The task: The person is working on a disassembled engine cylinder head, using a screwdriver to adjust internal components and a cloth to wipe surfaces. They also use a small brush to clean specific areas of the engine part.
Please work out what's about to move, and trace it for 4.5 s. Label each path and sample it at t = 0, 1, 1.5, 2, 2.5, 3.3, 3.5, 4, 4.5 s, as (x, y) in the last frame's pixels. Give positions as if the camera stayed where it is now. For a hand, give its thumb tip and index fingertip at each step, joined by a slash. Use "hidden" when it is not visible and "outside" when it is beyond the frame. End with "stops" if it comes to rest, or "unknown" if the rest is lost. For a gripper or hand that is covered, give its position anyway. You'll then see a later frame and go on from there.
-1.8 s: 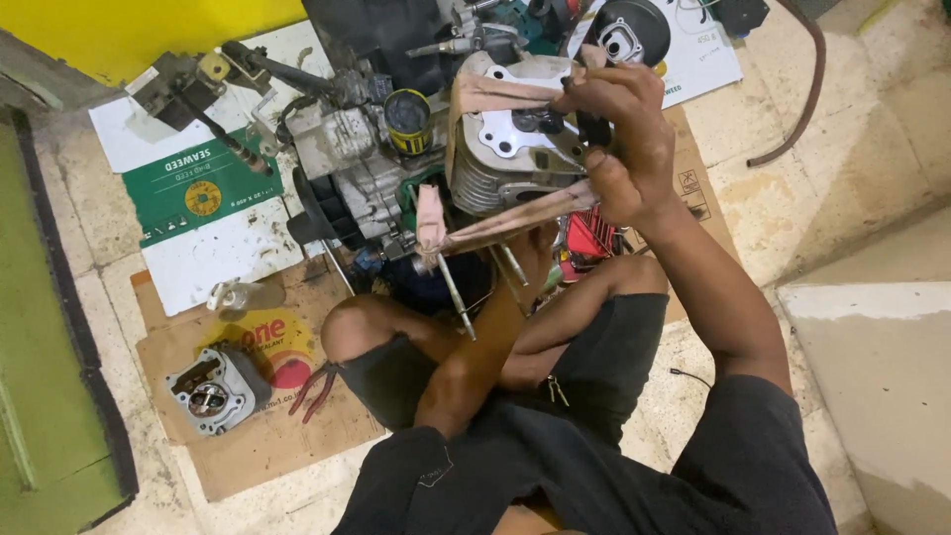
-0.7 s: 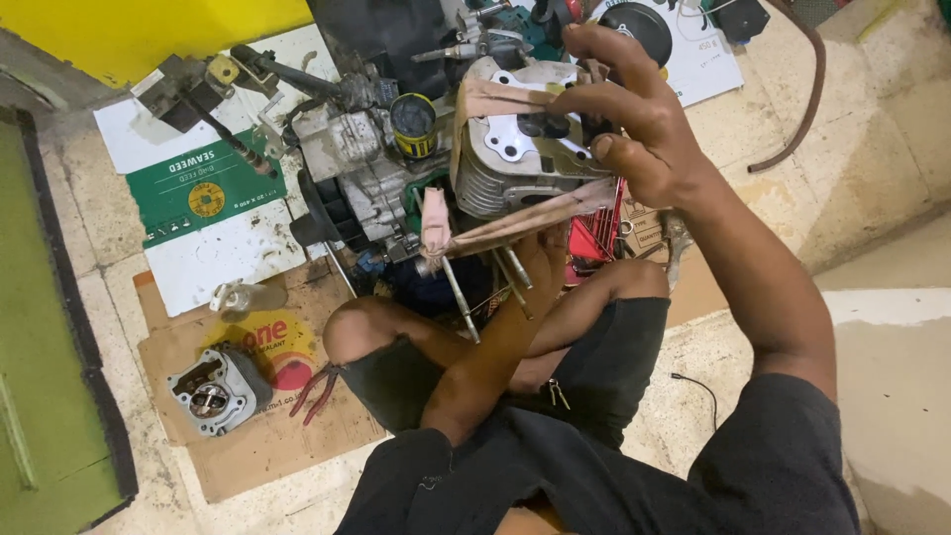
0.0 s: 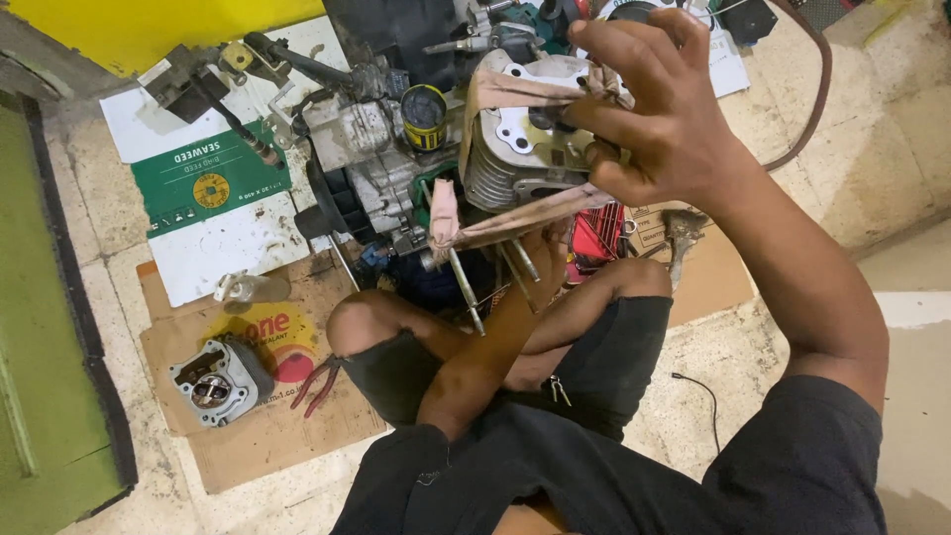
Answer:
left hand: (542, 209)/(534, 233) (541, 217)/(541, 219) (542, 217)/(546, 220) (540, 212)/(541, 226) (548, 216)/(545, 221) (563, 219)/(557, 229) stops
right hand: (595, 141)/(577, 118) (614, 132)/(585, 123) (596, 146)/(582, 109) (614, 150)/(586, 114) (624, 155)/(581, 115) (619, 152)/(580, 113) stops

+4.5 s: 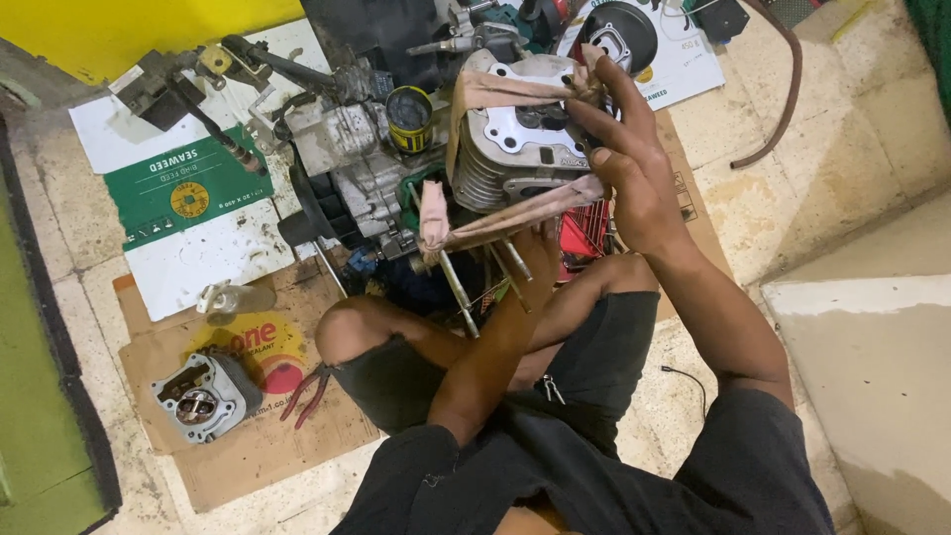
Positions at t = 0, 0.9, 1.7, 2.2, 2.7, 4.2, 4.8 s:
left hand: (545, 217)/(545, 229) (542, 218)/(547, 226) (537, 217)/(543, 227) (532, 224)/(550, 225) (551, 219)/(547, 216) (548, 224)/(552, 210) (533, 204)/(532, 220)
right hand: (602, 149)/(566, 108) (594, 154)/(565, 102) (596, 163)/(570, 101) (580, 165)/(559, 96) (605, 157)/(580, 101) (608, 142)/(570, 108) (590, 179)/(545, 108)

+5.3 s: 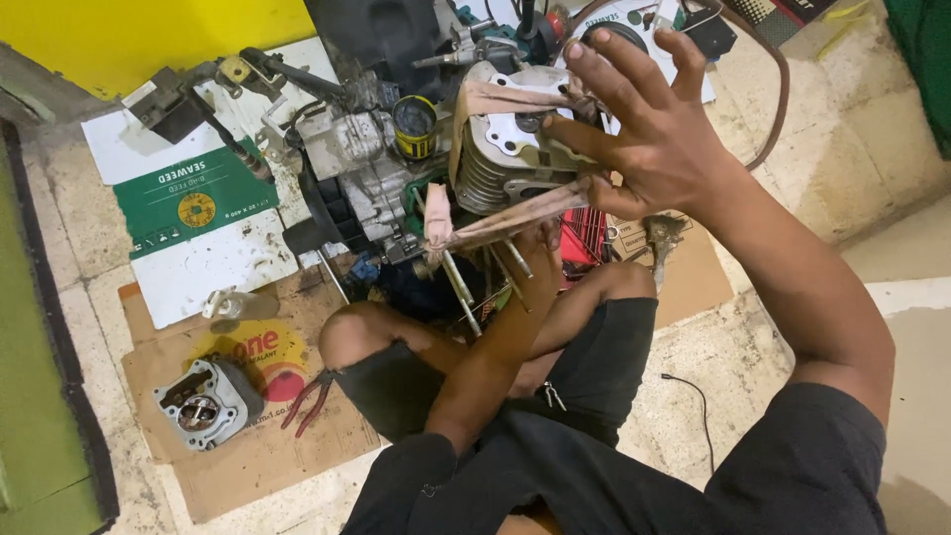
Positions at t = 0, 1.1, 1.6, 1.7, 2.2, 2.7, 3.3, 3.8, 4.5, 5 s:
right hand: (579, 189)/(547, 120) (597, 158)/(569, 102) (577, 125)/(560, 83) (580, 126)/(560, 84) (566, 126)/(552, 82) (561, 127)/(554, 76) (570, 164)/(530, 114) (571, 164)/(542, 118) (583, 170)/(539, 118) (598, 160)/(548, 113)

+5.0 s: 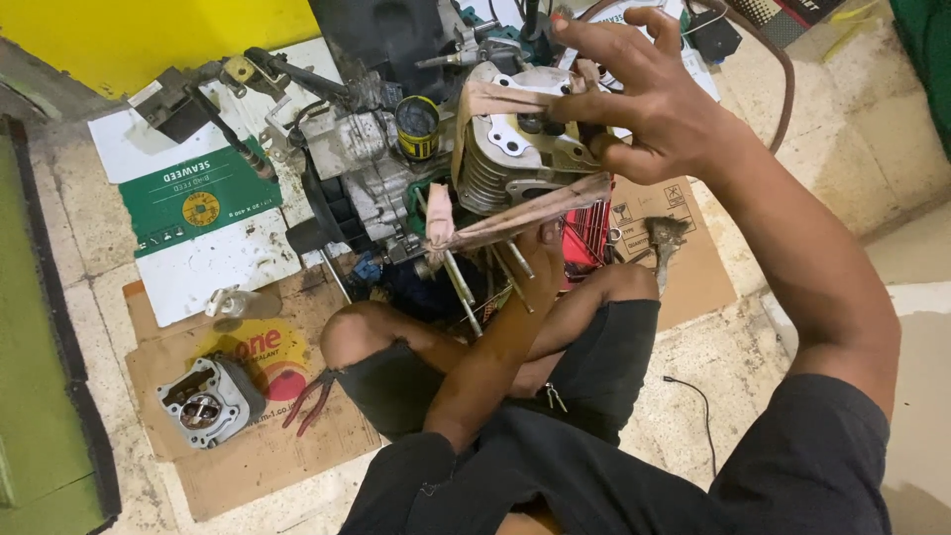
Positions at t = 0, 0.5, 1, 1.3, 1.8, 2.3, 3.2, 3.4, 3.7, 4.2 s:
right hand: (603, 159)/(553, 112) (609, 158)/(580, 103) (597, 162)/(569, 101) (578, 154)/(547, 119) (563, 161)/(557, 127) (614, 151)/(569, 106) (598, 165)/(559, 109) (608, 152)/(577, 90) (616, 164)/(592, 97) (607, 168)/(577, 100)

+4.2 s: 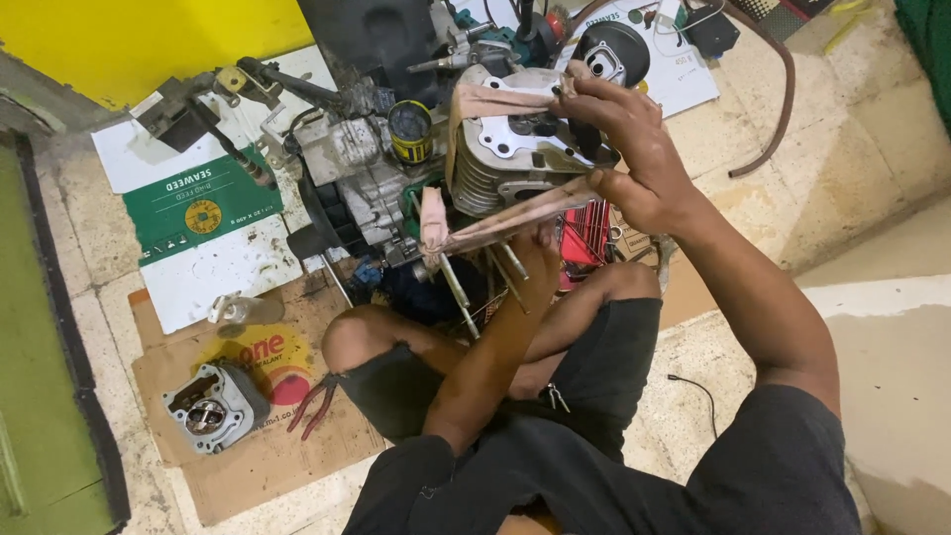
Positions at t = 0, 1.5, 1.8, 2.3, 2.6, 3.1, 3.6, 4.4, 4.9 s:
dark metal engine valve: (544, 126) (545, 124) (544, 124) (544, 124) (543, 125) (545, 124) (547, 125) (544, 120) (559, 157)
left hand: (525, 220)/(529, 229) (536, 214)/(530, 233) (534, 215)/(526, 228) (533, 214)/(526, 235) (541, 222)/(539, 255) (559, 243)/(564, 250) (550, 209)/(549, 208) (545, 215)/(548, 217) (592, 281)/(563, 251)
right hand: (594, 170)/(564, 103) (591, 163)/(560, 126) (599, 145)/(558, 114) (587, 151)/(577, 89) (585, 154)/(567, 93) (580, 137)/(564, 88) (585, 146)/(569, 87) (548, 111)/(544, 57) (602, 33)/(618, 6)

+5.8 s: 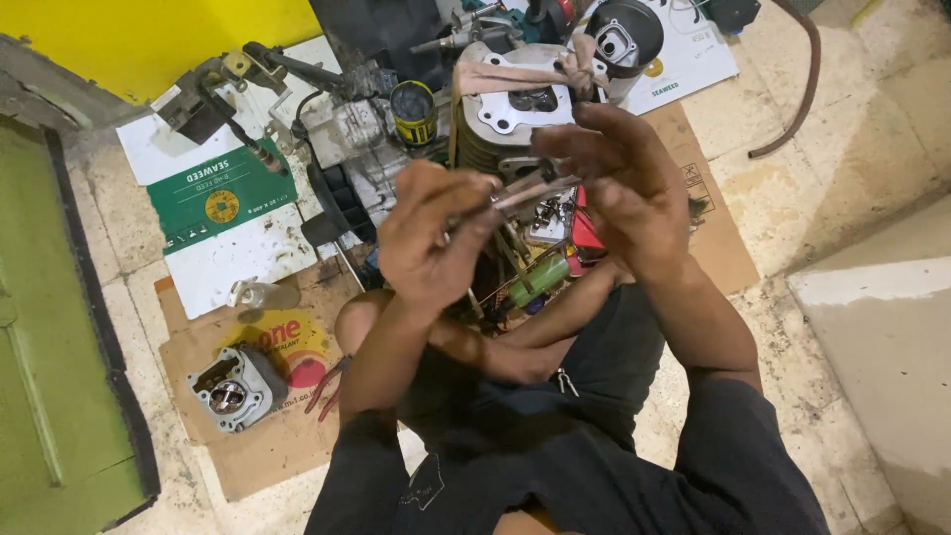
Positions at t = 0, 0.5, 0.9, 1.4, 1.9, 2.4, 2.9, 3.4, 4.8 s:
dark metal engine valve: (532, 193) (513, 82) (511, 82) (503, 86) (513, 98) (515, 105) (512, 101) (509, 107) (510, 99)
left hand: (494, 214)/(482, 193) (502, 86)/(508, 70) (498, 87)/(508, 76) (484, 98)/(502, 82) (497, 96)/(508, 75) (500, 107)/(514, 87) (491, 99)/(507, 79) (488, 104)/(502, 75) (496, 102)/(496, 84)
right hand: (596, 187)/(586, 117) (602, 186)/(568, 95) (591, 187)/(563, 100) (601, 182)/(573, 118) (593, 179)/(569, 132) (590, 164)/(578, 126) (573, 207)/(554, 124) (624, 211)/(573, 101) (568, 228)/(562, 128)

